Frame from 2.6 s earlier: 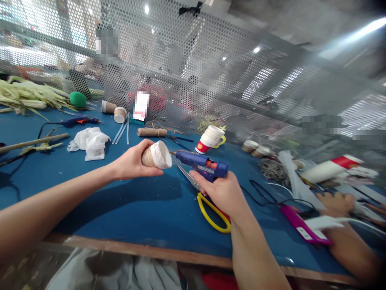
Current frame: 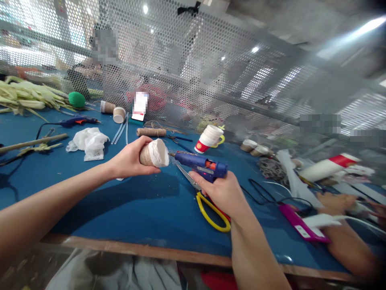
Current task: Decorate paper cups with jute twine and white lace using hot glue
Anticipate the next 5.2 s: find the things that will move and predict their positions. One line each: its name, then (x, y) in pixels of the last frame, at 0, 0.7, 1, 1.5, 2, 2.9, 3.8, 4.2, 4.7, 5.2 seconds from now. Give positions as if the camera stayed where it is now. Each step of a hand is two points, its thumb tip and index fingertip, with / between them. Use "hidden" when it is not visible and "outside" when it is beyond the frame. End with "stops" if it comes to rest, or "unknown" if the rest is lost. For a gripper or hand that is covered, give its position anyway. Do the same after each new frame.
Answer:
blue hot glue gun: (202, 165) (212, 159) (204, 156) (201, 157) (202, 161) (199, 163) (201, 157) (198, 160) (202, 157) (199, 160)
left hand: (160, 170)/(154, 146) (159, 166)/(157, 145) (159, 167)/(163, 152) (158, 169)/(163, 152) (158, 171)/(159, 148) (158, 172)/(159, 151) (160, 168)/(158, 144) (160, 166)/(155, 146) stops
right hand: (190, 172)/(198, 182) (199, 165)/(196, 171) (202, 162)/(193, 167) (196, 163)/(192, 172) (189, 169)/(190, 176) (187, 171)/(194, 181) (192, 163)/(189, 172) (184, 168)/(187, 178) (193, 162)/(189, 172) (185, 167)/(186, 177)

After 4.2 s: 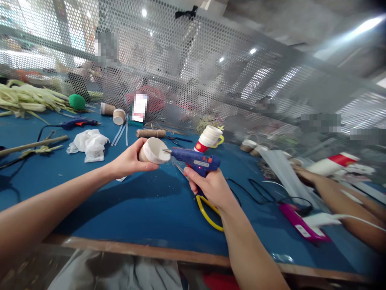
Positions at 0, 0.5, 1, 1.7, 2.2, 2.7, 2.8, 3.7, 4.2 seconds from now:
paper cup with twine and white lace: (154, 151) (155, 151) (155, 152) (155, 158) (155, 162) (155, 160) (155, 159) (154, 173) (160, 167)
blue hot glue gun: (197, 160) (200, 157) (198, 160) (200, 164) (199, 166) (198, 167) (197, 169) (203, 165) (205, 160)
left hand: (160, 167)/(154, 147) (160, 166)/(155, 144) (160, 167)/(154, 146) (159, 175)/(157, 153) (157, 180)/(158, 157) (157, 177)/(156, 153) (157, 176)/(157, 149) (149, 176)/(166, 172) (163, 187)/(162, 161)
right hand: (184, 168)/(187, 178) (192, 163)/(188, 172) (184, 168)/(185, 177) (189, 173)/(194, 179) (189, 177)/(202, 188) (188, 179)/(201, 192) (188, 180)/(196, 189) (193, 176)/(195, 182) (190, 166)/(189, 172)

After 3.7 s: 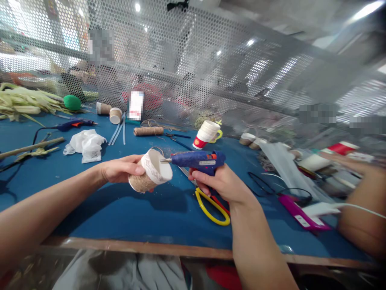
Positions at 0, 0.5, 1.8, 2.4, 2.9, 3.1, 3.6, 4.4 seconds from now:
paper cup with twine and white lace: (150, 171) (156, 163) (152, 157) (151, 156) (152, 159) (151, 153) (154, 147) (150, 135)
blue hot glue gun: (200, 160) (201, 155) (202, 151) (198, 159) (199, 157) (197, 160) (197, 154) (168, 165)
left hand: (145, 174)/(163, 169) (161, 184)/(159, 158) (156, 171)/(159, 154) (156, 174)/(155, 152) (155, 175)/(155, 153) (155, 170)/(153, 147) (157, 159)/(149, 141) (152, 144)/(145, 132)
right hand: (190, 172)/(192, 177) (187, 162)/(186, 168) (194, 158)/(191, 166) (187, 170)/(200, 184) (188, 168)/(197, 179) (185, 171)/(193, 178) (191, 160)/(191, 157) (167, 174)/(168, 168)

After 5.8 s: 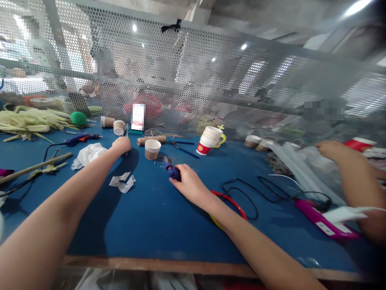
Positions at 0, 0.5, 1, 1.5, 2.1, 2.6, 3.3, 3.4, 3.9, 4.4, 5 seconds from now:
blue hot glue gun: (173, 171) (158, 196) stops
red and yellow scissors: (222, 205) (222, 205) (215, 202) (217, 143) (214, 153) (239, 158) (219, 166) (218, 164) (211, 167) (209, 167) (205, 171)
translucent glue stick: (127, 142) (125, 141) (172, 116) (197, 140) (201, 136) (210, 131) (185, 130) (186, 136) (184, 143) (181, 148) (170, 157)
right hand: (173, 178)/(172, 173) (177, 189)/(173, 178) (202, 194)/(207, 193) (222, 136)/(220, 139) (213, 144)/(203, 147) (244, 145)/(216, 148) (206, 158)/(201, 164) (203, 157)/(200, 165) (193, 158)/(193, 167) (191, 158)/(191, 168) (190, 157)/(191, 174)

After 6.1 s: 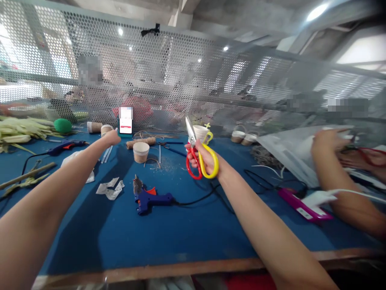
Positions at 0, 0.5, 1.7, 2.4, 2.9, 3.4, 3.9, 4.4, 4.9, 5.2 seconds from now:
blue hot glue gun: (147, 199) (147, 199) (147, 199) (147, 199) (147, 199) (147, 199) (147, 199) (147, 199) (145, 198) (159, 175)
red and yellow scissors: (198, 151) (197, 153) (192, 172) (192, 177) stops
cut piece of translucent glue stick: (160, 154) (160, 154) (160, 154) (160, 154) (160, 154) (160, 154) (156, 153) (165, 181) (142, 146) (121, 125)
left hand: (134, 135)/(135, 137) (179, 167)/(185, 156) (152, 167)/(157, 174) (180, 202)/(177, 190) (144, 146)/(148, 142) (135, 170)/(144, 167) (130, 173)/(138, 171) (161, 171)/(165, 170) (149, 156)/(146, 156) (142, 141)/(139, 139)
right hand: (195, 137)/(185, 149) (207, 126)/(172, 142) (184, 175)/(189, 171) (169, 196)/(176, 206) (242, 135)/(237, 152) (199, 140)/(193, 141) (157, 153)/(160, 154) (174, 172)/(174, 169) (161, 204)/(158, 200) (164, 185)/(164, 175)

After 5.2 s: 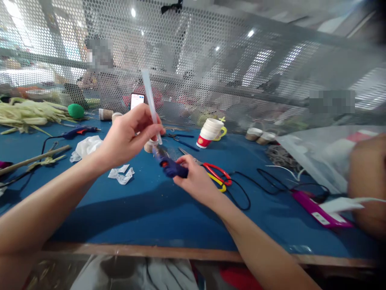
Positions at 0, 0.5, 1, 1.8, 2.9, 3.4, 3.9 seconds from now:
blue hot glue gun: (170, 165) (180, 158) (179, 163) (182, 158) (173, 147) stops
cut piece of translucent glue stick: (151, 105) (165, 119) (201, 155) (236, 159) (223, 151) (220, 153) (220, 147)
left hand: (161, 128)/(158, 126) (175, 137)/(172, 133) (185, 152)/(188, 154) (192, 172)/(186, 157) (186, 171)/(181, 162) (186, 172)/(181, 164) (184, 168)/(178, 160)
right hand: (175, 176)/(175, 165) (175, 166)/(174, 160) (172, 165)/(172, 160) (171, 162)/(171, 160) (204, 144)/(206, 150) (205, 142)/(202, 151) (206, 143)/(197, 144)

